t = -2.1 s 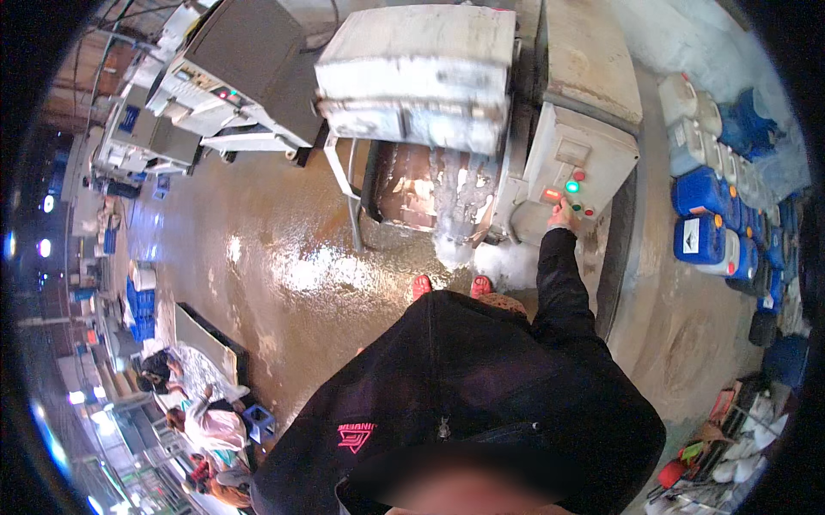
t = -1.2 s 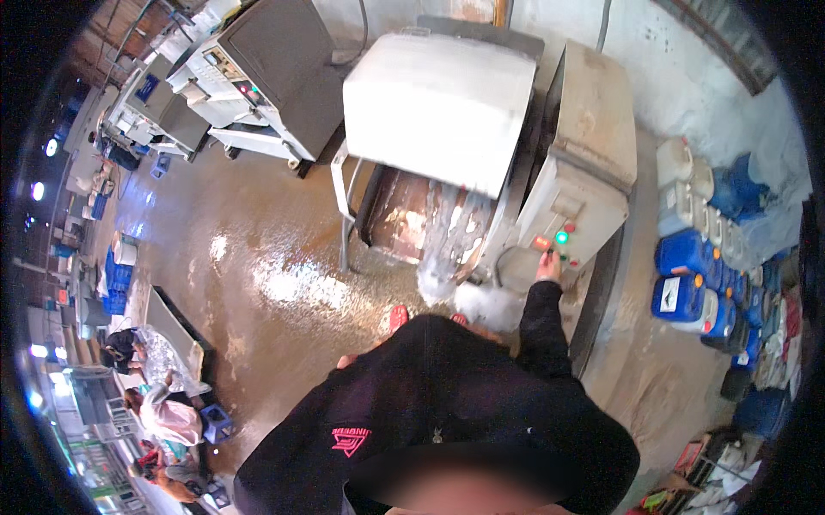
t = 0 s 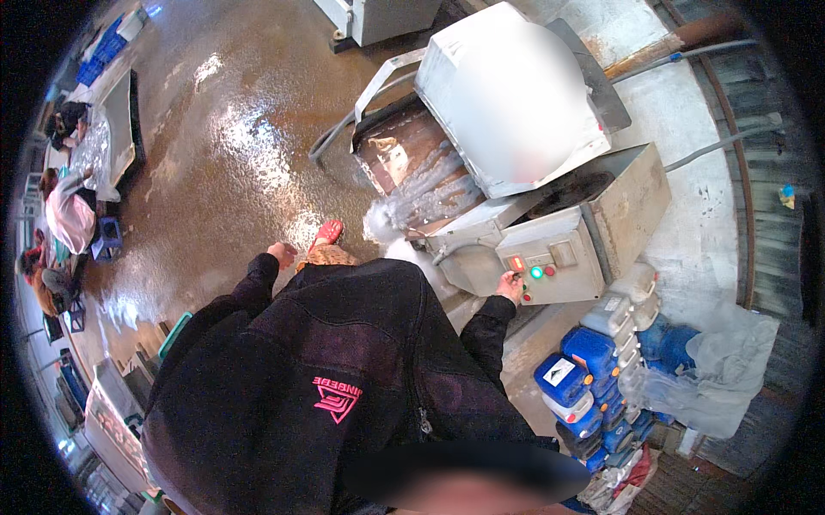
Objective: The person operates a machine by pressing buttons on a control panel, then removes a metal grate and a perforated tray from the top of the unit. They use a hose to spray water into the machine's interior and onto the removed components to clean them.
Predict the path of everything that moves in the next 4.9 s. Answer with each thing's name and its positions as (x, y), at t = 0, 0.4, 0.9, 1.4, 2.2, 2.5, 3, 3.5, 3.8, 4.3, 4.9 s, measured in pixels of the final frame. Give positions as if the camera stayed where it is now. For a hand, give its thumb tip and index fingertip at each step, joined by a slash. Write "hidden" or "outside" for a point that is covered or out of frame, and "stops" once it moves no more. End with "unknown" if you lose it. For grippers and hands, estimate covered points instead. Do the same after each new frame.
left hand: (290, 249)/(296, 254) (286, 246)/(293, 255) (288, 254)/(292, 256) (288, 257)/(293, 260) (287, 256)/(284, 249) (281, 249)/(279, 244) stops

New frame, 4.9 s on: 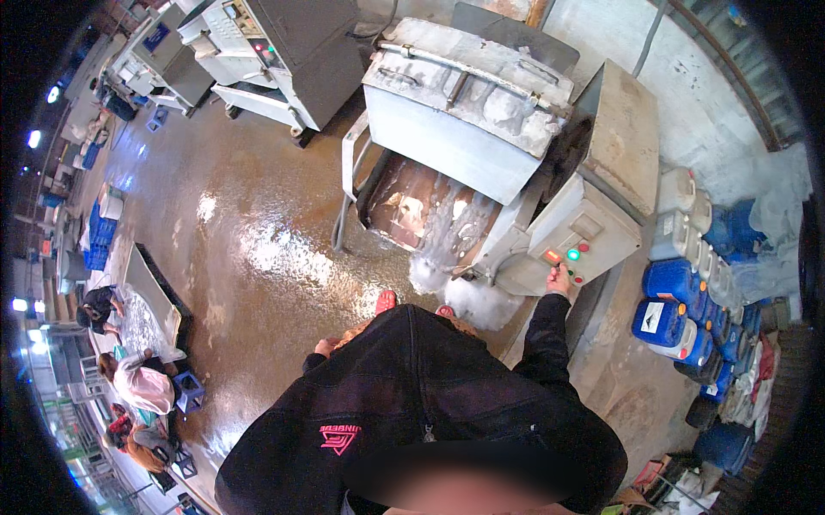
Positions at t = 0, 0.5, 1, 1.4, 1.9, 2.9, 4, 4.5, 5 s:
gray metal pipe: (611, 196) (611, 196) (620, 170) (484, 101) (454, 127) (474, 24) (309, 136) (559, 194) (609, 211)
metal locking bar with short handle: (469, 73) (469, 73) (469, 73) (469, 73) (469, 73) (446, 51) outside (658, 95) (646, 115)
left hand: (343, 345)/(339, 341) (353, 339)/(351, 335) (335, 298)/(337, 296) (485, 152)/(478, 156) (437, 144)/(430, 159) outside/(456, 10) (326, 143)/(319, 144) (538, 189)/(538, 178) (607, 206)/(618, 200)
right hand: (563, 262)/(559, 267) (616, 184)/(618, 177) (612, 156)/(611, 163) (508, 63)/(480, 71) (505, 146)/(509, 118) (480, 76)/(487, 78) outside (697, 66)/(689, 75) (649, 98)/(649, 100)

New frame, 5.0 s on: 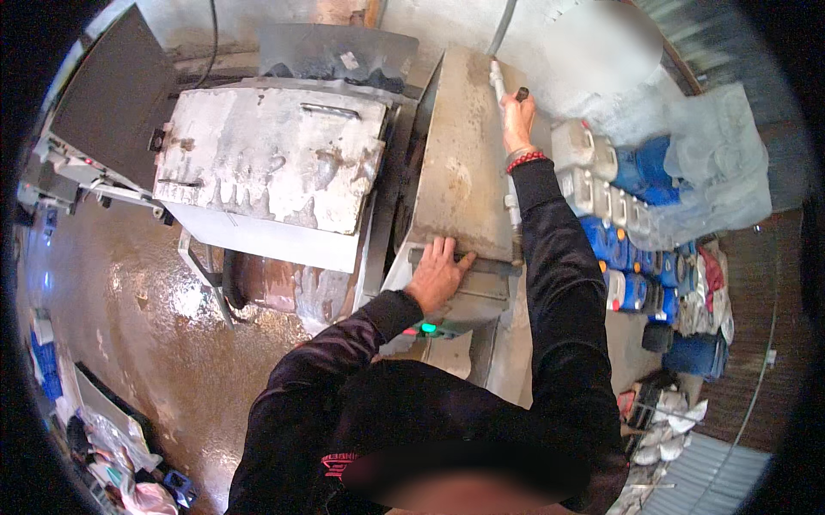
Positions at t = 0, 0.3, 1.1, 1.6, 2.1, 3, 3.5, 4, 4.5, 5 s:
metal locking bar with short handle: (505, 129) (500, 143) (497, 186) stops
solid metal lid with handles: (273, 154) (273, 154) (279, 150) (277, 161) (265, 188) (460, 381) (410, 332) (402, 314) (426, 313) (423, 314)
perforated beige lid: hidden hidden hidden hidden hidden (452, 249) (452, 249) (452, 249) (450, 245) (469, 252)
left hand: (458, 271)/(473, 255) (461, 280)/(486, 258) (176, 178)/(183, 176) (169, 162)/(179, 157) (69, 171)/(88, 140) (496, 451)/(490, 421) (442, 393)/(435, 372) (439, 357)/(429, 338) (439, 365)/(433, 358) (425, 347)/(416, 344)
right hand: (513, 96)/(514, 98) (485, 106)/(487, 90) (329, 96)/(338, 87) (335, 104)/(356, 107) (482, 226)/(493, 266) (465, 352)/(466, 350) (434, 295)/(436, 298) (422, 288)/(426, 289) (428, 277)/(437, 268) (455, 266)/(452, 261)

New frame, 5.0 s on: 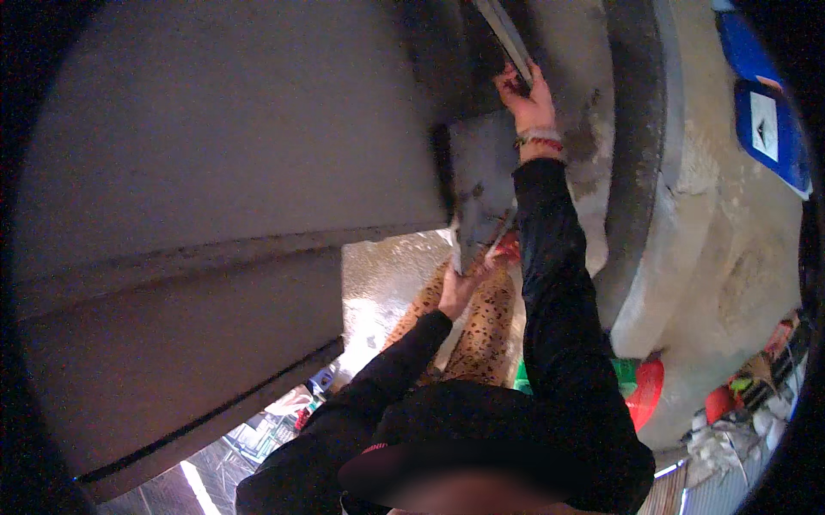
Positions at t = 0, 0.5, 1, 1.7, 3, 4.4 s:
perforated beige lid: (503, 32) (673, 404) hidden hidden (72, 183) (94, 152)
right hand: (537, 75)/(530, 64) (686, 377)/(687, 347) unknown

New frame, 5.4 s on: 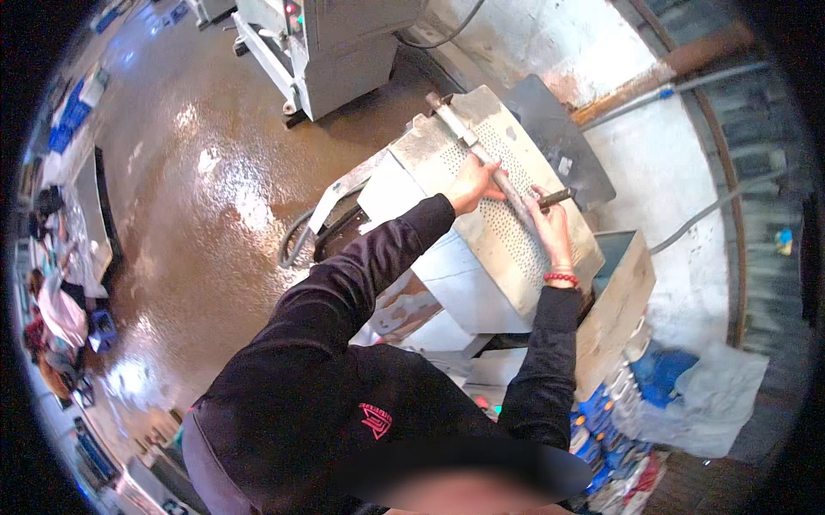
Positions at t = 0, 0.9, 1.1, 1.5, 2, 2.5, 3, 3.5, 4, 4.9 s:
gray metal pipe: (565, 378) (565, 378) (565, 378) (565, 378) (565, 378) (566, 379) (564, 385) (579, 387) (469, 266) (464, 263)
metal locking bar with short handle: (505, 184) (510, 192) (506, 190) (509, 192) (522, 209) (524, 201) (515, 198) stops
left hand: (499, 159)/(493, 158) (497, 166)/(497, 184) (493, 163)/(491, 175) (485, 154)/(488, 171) (483, 158)/(482, 164) (549, 202)/(536, 175) (519, 210)/(520, 190) (543, 375)/(562, 338) (441, 292)/(446, 258) (442, 288)/(441, 256)
right hand: (529, 197)/(532, 191) (537, 198)/(545, 198) (529, 194)/(537, 194) (547, 182)/(540, 189) (506, 210)/(510, 203) (561, 375)/(565, 368) (556, 384)/(567, 372) (595, 379)/(596, 370) (570, 396)/(574, 379) (583, 404)/(580, 394)

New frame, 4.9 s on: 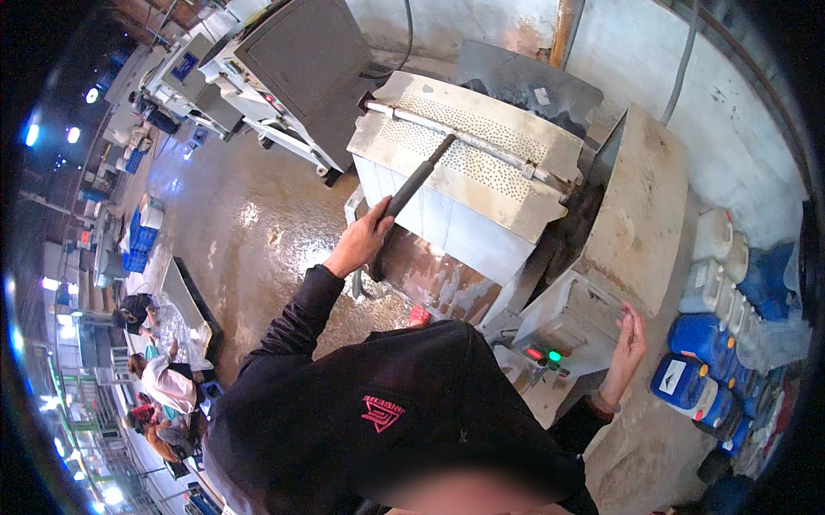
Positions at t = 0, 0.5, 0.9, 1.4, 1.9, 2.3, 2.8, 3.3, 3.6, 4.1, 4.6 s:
gray metal pipe: (404, 193) (426, 169) (420, 181) (380, 256) (325, 372) (319, 442) (336, 462) (354, 480) (374, 483) (383, 492) (371, 487)
left hand: (391, 219)/(388, 197) (422, 197)/(410, 187) (423, 206)/(405, 218) (380, 284)/(373, 291) (341, 380)/(338, 387) (334, 443)/(334, 450) (345, 498)/(349, 503) (357, 471)/(362, 479) (376, 471)/(380, 477) (381, 479)/(386, 485) (371, 475)/(374, 482)
right hand: (631, 317)/(626, 306) (504, 267)/(514, 240) (491, 261)/(501, 235) (534, 376)/(528, 376) (549, 355)/(540, 360) (564, 341)/(552, 349) (569, 328)/(556, 337) (571, 322)/(559, 333) (571, 323)/(558, 332) (573, 321)/(556, 329) (571, 328)/(554, 334)

